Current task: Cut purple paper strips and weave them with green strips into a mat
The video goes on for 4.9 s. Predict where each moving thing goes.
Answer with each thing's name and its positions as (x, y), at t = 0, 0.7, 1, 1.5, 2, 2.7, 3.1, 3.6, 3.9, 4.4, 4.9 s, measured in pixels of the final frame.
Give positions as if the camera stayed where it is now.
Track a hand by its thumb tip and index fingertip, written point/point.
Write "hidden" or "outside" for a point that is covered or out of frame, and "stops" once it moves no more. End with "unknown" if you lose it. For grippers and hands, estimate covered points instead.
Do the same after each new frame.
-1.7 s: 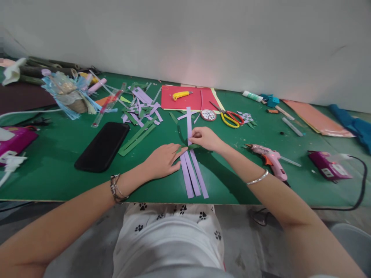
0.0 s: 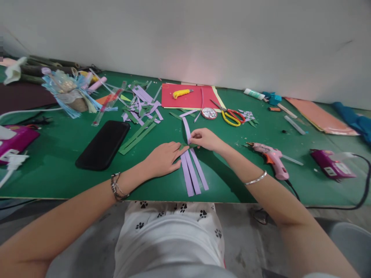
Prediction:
purple paper strip: (192, 152) (189, 150) (189, 151) (191, 149) (191, 151) (191, 155) (193, 162) (195, 172) stops
green paper strip: (187, 148) (199, 141) (199, 141) (201, 146) (199, 145) (200, 145) (201, 142) (199, 145) stops
left hand: (181, 159)/(187, 149) (182, 160)/(189, 155) (182, 160)/(189, 154) (183, 160)/(189, 153) (184, 159)/(188, 152) (182, 159)/(183, 154) (183, 159)/(183, 154) (184, 160)/(189, 154) stops
right hand: (189, 141)/(191, 142) (188, 142)/(191, 143) (191, 147)/(190, 144) (190, 146)/(194, 147) (189, 145)/(195, 149) (194, 150)/(189, 151) (203, 156)/(192, 159) (203, 167)/(194, 171) (195, 165)/(195, 161) (191, 167)/(194, 161) (194, 167)/(193, 159)

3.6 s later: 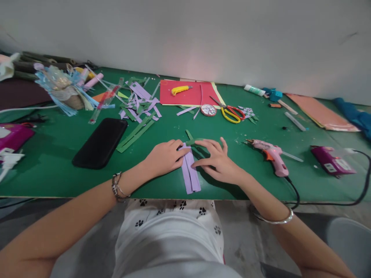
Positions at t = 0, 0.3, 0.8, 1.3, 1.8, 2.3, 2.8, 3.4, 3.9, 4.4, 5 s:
left hand: (183, 157)/(188, 152) (182, 164)/(188, 152) (181, 164)/(188, 153) (181, 164)/(188, 154) (180, 165)/(188, 152) (180, 165)/(187, 153) (181, 165)/(187, 154) stops
right hand: (202, 165)/(193, 168) (194, 162)/(194, 159) (190, 165)/(193, 158) (193, 164)/(192, 156) (190, 170)/(188, 157) (206, 155)/(205, 146) (191, 146)/(188, 145) (192, 145)/(189, 145) (192, 145)/(188, 144) (194, 150)/(188, 145) (191, 151)/(187, 145)

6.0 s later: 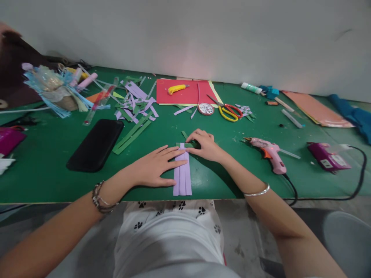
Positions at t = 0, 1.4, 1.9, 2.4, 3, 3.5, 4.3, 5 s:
left hand: (176, 183)/(187, 163) (177, 147)/(177, 144) (177, 146)/(177, 141) (176, 152)/(180, 148) (180, 160)/(186, 150) (181, 165)/(186, 150) (182, 175)/(188, 156) (182, 181)/(186, 154)
right hand: (186, 150)/(186, 145) (187, 147)/(186, 144) (187, 147)/(186, 144) (188, 147)/(187, 144) (191, 144)/(192, 146) (192, 143)/(195, 146) stops

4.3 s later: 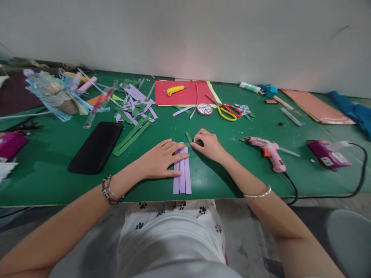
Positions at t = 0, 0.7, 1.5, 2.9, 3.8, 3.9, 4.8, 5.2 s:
left hand: (182, 175)/(187, 157) (181, 181)/(185, 155) (185, 167)/(182, 147) (184, 167)/(183, 148) (184, 168)/(184, 147) (184, 168)/(184, 147) (182, 150)/(182, 140) (184, 142)/(185, 145)
right hand: (192, 144)/(194, 145) (192, 144)/(194, 146) (196, 143)/(198, 145) (207, 117)/(205, 120) (189, 148)/(184, 139) (191, 151)/(188, 145) (192, 145)/(192, 147) (191, 143)/(188, 145)

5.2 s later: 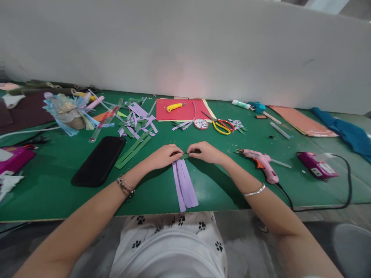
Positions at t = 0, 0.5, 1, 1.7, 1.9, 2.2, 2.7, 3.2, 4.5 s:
purple paper strip: (189, 182) (194, 172) (191, 166) (190, 166) (190, 166) (190, 166) (191, 165) (191, 162) (188, 163)
purple paper strip: (184, 185) (191, 176) (189, 170) stops
purple paper strip: (178, 187) (189, 181) (188, 176) stops
green paper strip: (185, 156) (173, 160) (169, 156) (170, 157) (170, 156) (170, 156) (171, 154) (171, 154) (170, 145)
left hand: (182, 154)/(184, 157) (170, 164)/(174, 158) (166, 175)/(172, 163) (165, 195)/(171, 168) (166, 195)/(170, 168) (165, 180)/(170, 167) (167, 175)/(172, 163) (167, 178)/(173, 168) (160, 200)/(170, 174)
right hand: (189, 155)/(187, 157) (178, 151)/(174, 157) (171, 150)/(167, 156) (171, 152)/(171, 154) (172, 150)/(171, 150) (173, 149)/(172, 150) (173, 147)/(173, 147) (167, 147)/(166, 150) (169, 168)/(164, 157)

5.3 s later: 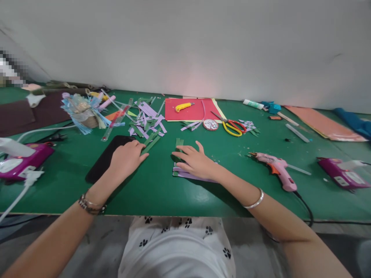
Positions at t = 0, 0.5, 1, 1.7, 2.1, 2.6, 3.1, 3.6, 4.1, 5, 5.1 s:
purple paper strip: (198, 166) (198, 166) (198, 166) (198, 166) (198, 166) (198, 166) (207, 167) (208, 174) (207, 166) stops
purple paper strip: (181, 170) (181, 170) (181, 170) (181, 170) (181, 170) (181, 170) (206, 171) (207, 175) (206, 168) stops
purple paper strip: (193, 177) (193, 177) (193, 177) (193, 177) (193, 177) (193, 177) (193, 177) (193, 177) (210, 171) stops
green paper strip: (150, 145) (148, 145) (183, 140) (202, 152) (212, 162) (234, 175) (226, 184) (223, 186) (212, 185) (201, 189) (204, 193)
left hand: (146, 152)/(144, 149) (145, 152)/(147, 147) (181, 141)/(177, 147) (192, 151)/(192, 154) (202, 158)/(200, 163) (204, 183)/(208, 172) (200, 177)/(200, 166) (199, 176)/(199, 174) (201, 171)/(199, 172) (204, 168)/(202, 166) (204, 166)/(207, 163)
right hand: (177, 163)/(172, 156) (190, 154)/(185, 149) (185, 150)/(182, 141) (205, 161)/(198, 143) (215, 171)/(215, 176) (238, 175)/(229, 178) (230, 185)/(221, 186) (227, 187)/(220, 192) (216, 186)/(209, 190) (208, 185)/(203, 190) (209, 185)/(205, 189)

